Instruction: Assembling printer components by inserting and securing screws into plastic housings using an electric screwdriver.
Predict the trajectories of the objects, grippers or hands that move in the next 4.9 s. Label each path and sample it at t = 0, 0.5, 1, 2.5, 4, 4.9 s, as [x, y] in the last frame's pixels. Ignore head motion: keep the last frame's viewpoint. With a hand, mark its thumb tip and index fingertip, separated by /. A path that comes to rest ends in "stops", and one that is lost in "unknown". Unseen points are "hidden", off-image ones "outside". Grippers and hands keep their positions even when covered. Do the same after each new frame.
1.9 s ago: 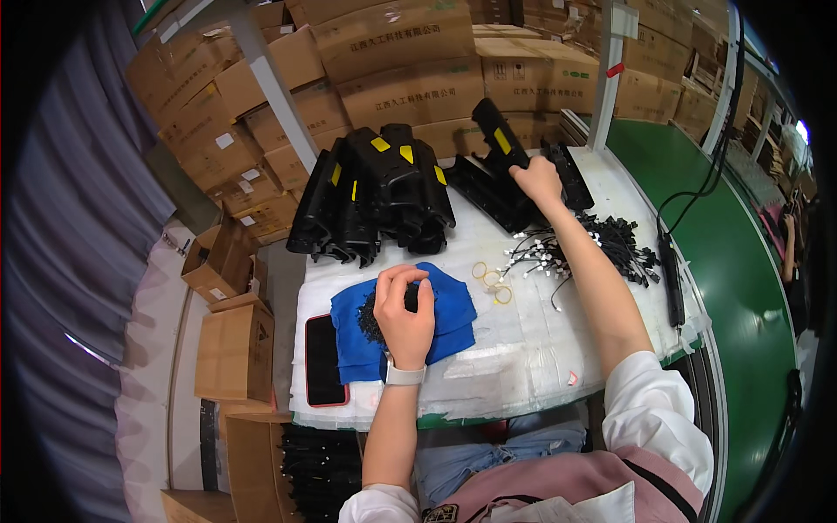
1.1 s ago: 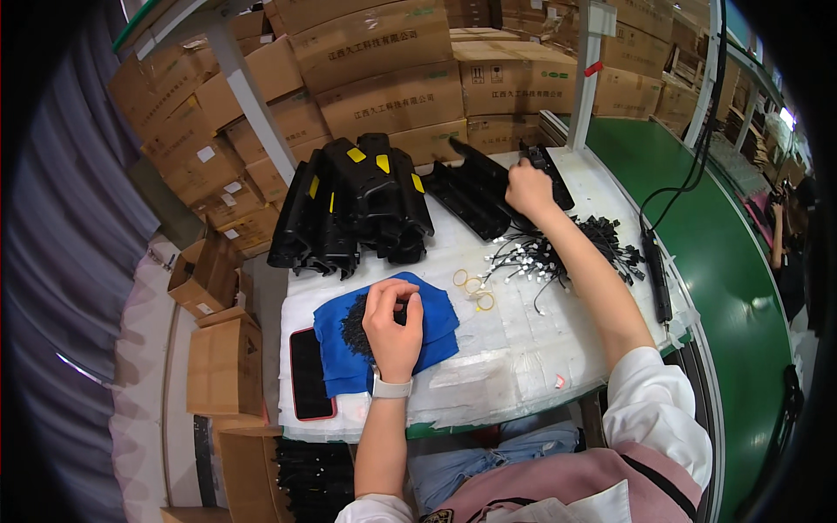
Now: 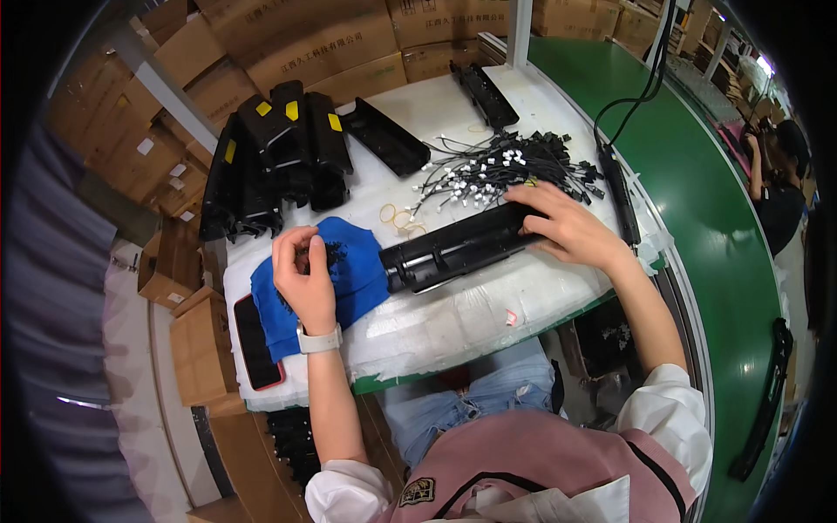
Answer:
black plastic housing: [460, 246] [492, 296] [485, 300] [500, 301] stops
black plastic housing: [463, 261] [476, 242] [486, 231] stops
black electric screwdriver: [619, 194] [619, 194] [619, 194] [666, 258] [713, 299] [674, 270]
left hand: [314, 238]/[312, 234] [310, 287]/[297, 285] [300, 275]/[291, 281] [531, 319]/[531, 309] [577, 203]/[584, 198] [456, 166]/[497, 139]
right hand: [539, 244]/[535, 230] [554, 303]/[554, 269] [536, 310]/[529, 267] [719, 262]/[689, 208] [756, 304]/[746, 272] [724, 252]/[703, 221]

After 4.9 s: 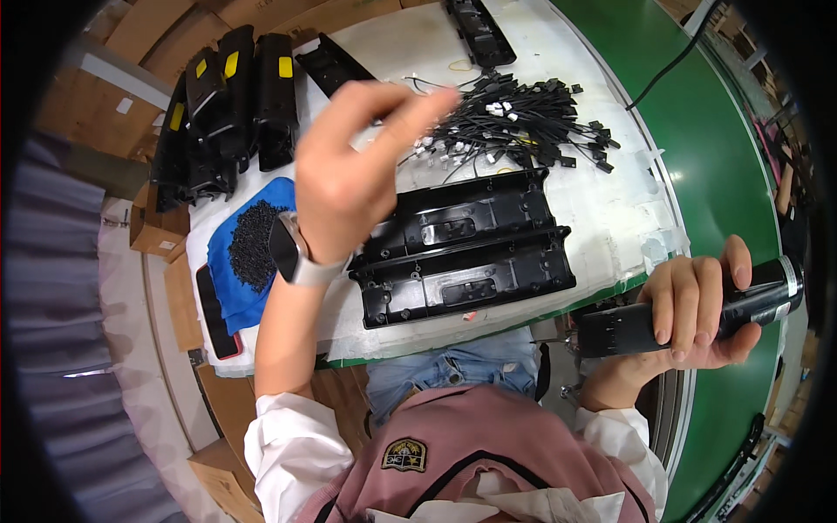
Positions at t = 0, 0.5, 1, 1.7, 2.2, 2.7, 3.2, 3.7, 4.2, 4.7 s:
black electric screwdriver: [683, 311] [652, 297] [642, 304] [637, 311] [586, 280] [567, 269] [559, 268] [507, 275] [632, 282] [605, 295]
black cable with white connector: [425, 89] [325, 67] [309, 117] [331, 223] [346, 236] [349, 230] [351, 234] [362, 231] [372, 233] [372, 233]
left hand: [396, 128]/[450, 91] [266, 43]/[275, 36] [277, 93]/[262, 76] [426, 234]/[441, 224] [434, 239]/[455, 232] [456, 246]/[437, 243] [454, 245]/[435, 245] [452, 246]/[436, 249] [276, 238]/[264, 233] [268, 235]/[266, 234]
right hand: [750, 336]/[740, 276] [722, 353]/[715, 248] [703, 374]/[702, 260] [658, 407]/[676, 273] [553, 376]/[570, 226] [541, 355]/[542, 222] [526, 349]/[536, 224] [455, 323]/[485, 247] [623, 358]/[634, 243] [588, 374]/[598, 243]

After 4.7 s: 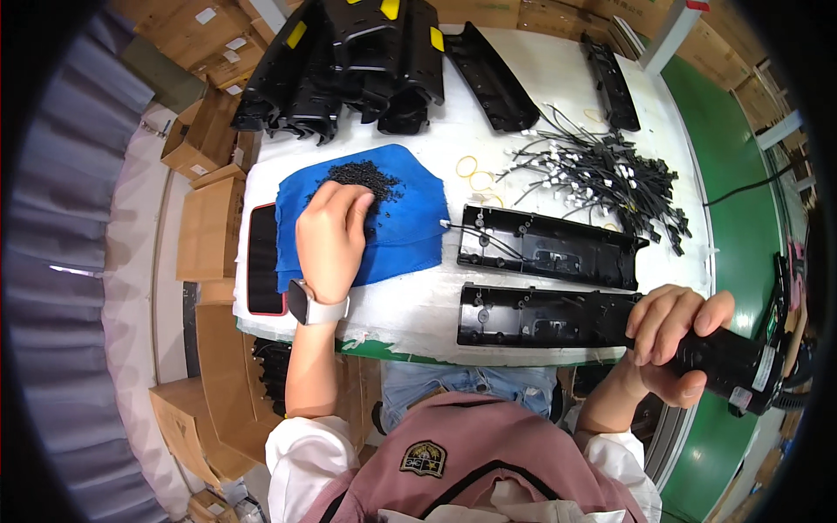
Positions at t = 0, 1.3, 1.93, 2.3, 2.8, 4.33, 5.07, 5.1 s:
black electric screwdriver: [700, 353] [671, 336] [673, 327] [672, 325] [672, 325] [660, 312] [651, 322] [651, 322]
left hand: [374, 199]/[371, 197] [522, 315]/[524, 308] [523, 327]/[524, 318] [529, 329]/[526, 319] [529, 337]/[527, 328] [508, 270]/[509, 258] [512, 276]/[513, 265] [512, 276]/[513, 265]
right hand: [694, 401]/[711, 318] [731, 384]/[732, 305] [743, 351]/[733, 281] [741, 344]/[729, 275] [744, 341]/[729, 268] [648, 357]/[669, 277] [620, 370]/[654, 294] [617, 370]/[652, 295]

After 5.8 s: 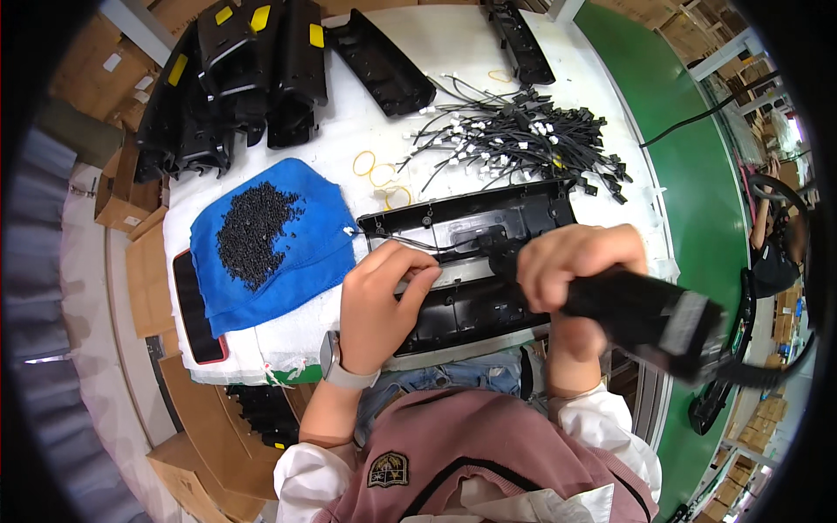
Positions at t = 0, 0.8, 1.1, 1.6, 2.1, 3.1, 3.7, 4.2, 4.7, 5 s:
black electric screwdriver: [608, 301] [644, 324] [656, 319] [678, 346] [674, 341] [666, 370] [639, 380] [609, 391] [594, 400] [591, 401]
black cable with white connector: hidden hidden hidden hidden [443, 49] [563, 334] [516, 319] [406, 344] [396, 341] [389, 342]
left hand: [434, 269]/[430, 268] [483, 336]/[486, 325] [497, 324]/[503, 302] [503, 111]/[491, 106] outside [506, 328]/[517, 315] [481, 325]/[486, 314] [482, 322]/[479, 320] stops
right hand: [570, 345]/[595, 272] [713, 365]/[703, 300] [725, 339]/[713, 288] [709, 368]/[703, 323] [711, 365]/[705, 320] [703, 414]/[708, 358] [645, 449]/[666, 387] [602, 460]/[619, 409] [580, 471]/[605, 415] [578, 471]/[602, 413]

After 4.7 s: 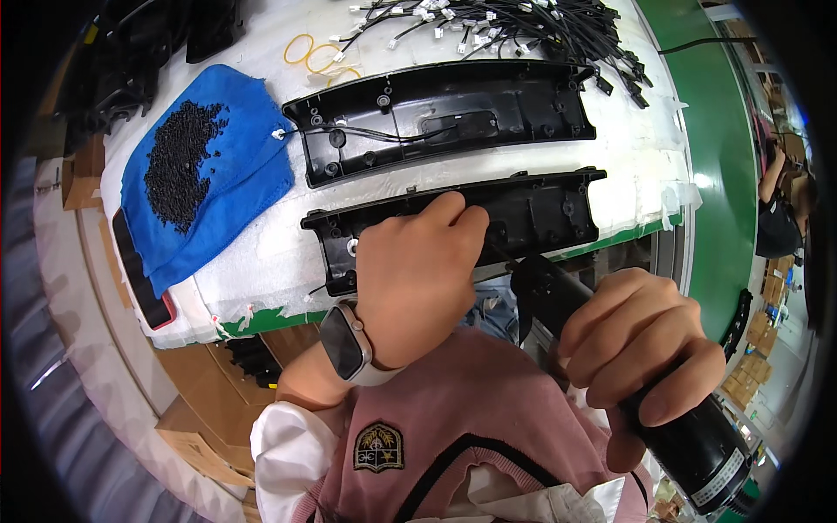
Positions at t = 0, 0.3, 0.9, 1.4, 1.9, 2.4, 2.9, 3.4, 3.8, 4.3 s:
black electric screwdriver: [634, 379] [635, 381] [626, 378] [664, 409] [621, 483] [626, 472] [680, 347] [668, 349] [654, 369] [621, 383]
black cable with white connector: [320, 289] [311, 291] [306, 289] [308, 353] stops
left hand: [472, 240]/[464, 240] [472, 244]/[466, 242] [474, 241]/[470, 242] [467, 246]/[463, 241] [195, 172]/[184, 173] [175, 165]/[176, 174] [453, 305]/[461, 291] [456, 326]/[469, 309] [455, 292]/[450, 257] [440, 274]/[447, 259]
right hand: [602, 474]/[654, 412] [601, 476]/[651, 410] [582, 455]/[606, 400] [615, 509]/[647, 474] outside outside [744, 439]/[770, 364] [738, 431]/[759, 359] [655, 480]/[692, 418] [580, 486]/[616, 425]

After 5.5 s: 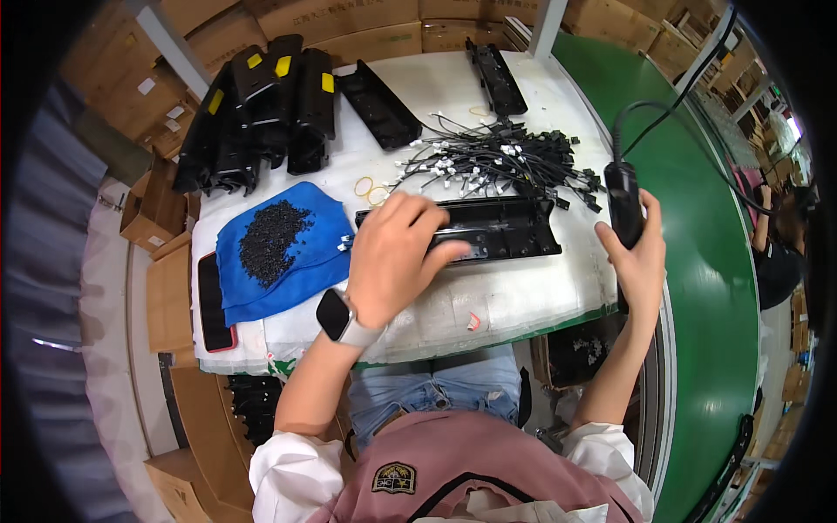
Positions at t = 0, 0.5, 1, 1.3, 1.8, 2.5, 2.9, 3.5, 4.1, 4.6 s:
black plastic housing: [471, 233] [486, 266] [216, 424] [295, 463] [314, 456] [304, 458] stops
black plastic housing: [477, 209] [513, 253] [225, 397] [285, 450] [273, 438] [273, 438] [273, 438] [278, 441] stops
black electric screwdriver: [625, 216] [625, 255] [625, 255] hidden hidden hidden hidden hidden hidden hidden
left hand: [456, 250]/[442, 219] [472, 252]/[461, 237] [238, 415]/[236, 408] [270, 452]/[279, 459] [315, 450]/[314, 456] [296, 447]/[295, 455] [296, 465]/[291, 468] [303, 434]/[302, 433] [303, 446]/[292, 444] [303, 453]/[296, 463]
right hand: [606, 231]/[637, 199] [654, 196]/[672, 181] [337, 291]/[319, 269] [302, 310]/[292, 301] [294, 310]/[293, 300] [304, 295]/[308, 282] [306, 291]/[309, 277] [302, 294]/[305, 279] [304, 291]/[309, 275] [308, 284]/[309, 273]

